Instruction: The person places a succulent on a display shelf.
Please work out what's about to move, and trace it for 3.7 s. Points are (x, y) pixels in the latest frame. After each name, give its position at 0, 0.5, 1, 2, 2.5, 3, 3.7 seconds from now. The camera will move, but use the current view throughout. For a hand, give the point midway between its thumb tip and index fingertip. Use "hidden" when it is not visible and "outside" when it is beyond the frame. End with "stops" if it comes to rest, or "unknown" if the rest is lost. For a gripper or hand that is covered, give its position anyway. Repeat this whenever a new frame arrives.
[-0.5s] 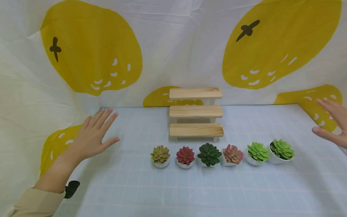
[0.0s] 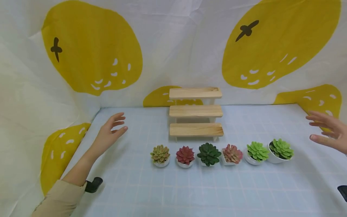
green succulent in tall white pot: (280, 151) (280, 151) (280, 151) (280, 151) (280, 146) (278, 126) hidden
left hand: (124, 121) (149, 125) (165, 127) (172, 128) stops
right hand: (308, 122) (299, 137) (287, 145) (281, 151) (282, 146) (280, 125) unknown

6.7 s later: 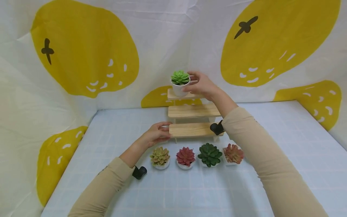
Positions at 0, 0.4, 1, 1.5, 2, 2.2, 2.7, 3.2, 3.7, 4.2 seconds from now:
right hand: (185, 80) (200, 79) (225, 82) (240, 96) (257, 110) (262, 115) (268, 131) (267, 144) (261, 149) (260, 153)

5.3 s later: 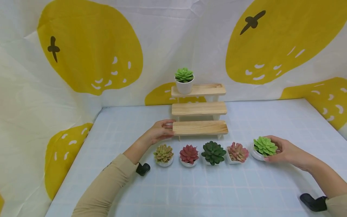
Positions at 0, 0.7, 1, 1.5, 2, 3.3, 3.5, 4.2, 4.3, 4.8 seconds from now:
light green succulent in round ribbed pot: (264, 148) (264, 136) (262, 128) (256, 113) (245, 100) (215, 84) (213, 83) (209, 81) stops
right hand: (264, 149) (266, 137) (265, 129) (258, 114) (244, 102) (213, 84) (211, 83) (209, 81) (209, 81) (212, 81)

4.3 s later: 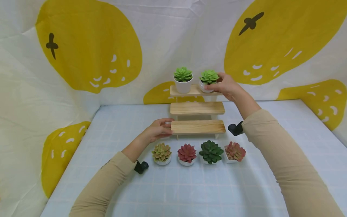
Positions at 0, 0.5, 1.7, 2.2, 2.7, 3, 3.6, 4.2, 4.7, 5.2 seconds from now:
right hand: (208, 81) (211, 81) (234, 101) (242, 120) (245, 138) (244, 147) (238, 155) stops

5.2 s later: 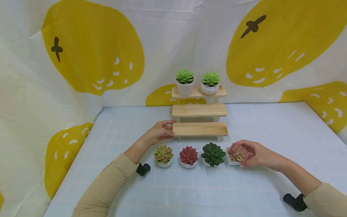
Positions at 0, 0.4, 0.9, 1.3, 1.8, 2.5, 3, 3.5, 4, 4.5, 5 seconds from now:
pink succulent in square white pot: (237, 154) (238, 150) (239, 145) (238, 139) (233, 131) (217, 116) (201, 107) (192, 104) (189, 103) stops
right hand: (238, 158) (239, 154) (240, 147) (239, 142) (234, 133) (217, 117) (201, 109) (192, 106) (190, 105) stops

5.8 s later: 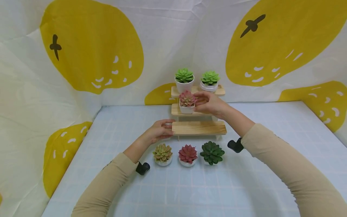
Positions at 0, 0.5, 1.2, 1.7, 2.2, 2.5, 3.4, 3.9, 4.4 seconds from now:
right hand: (194, 102) (205, 111) (222, 142) (220, 154) (218, 156) (217, 156) (214, 158) (214, 158) (216, 156)

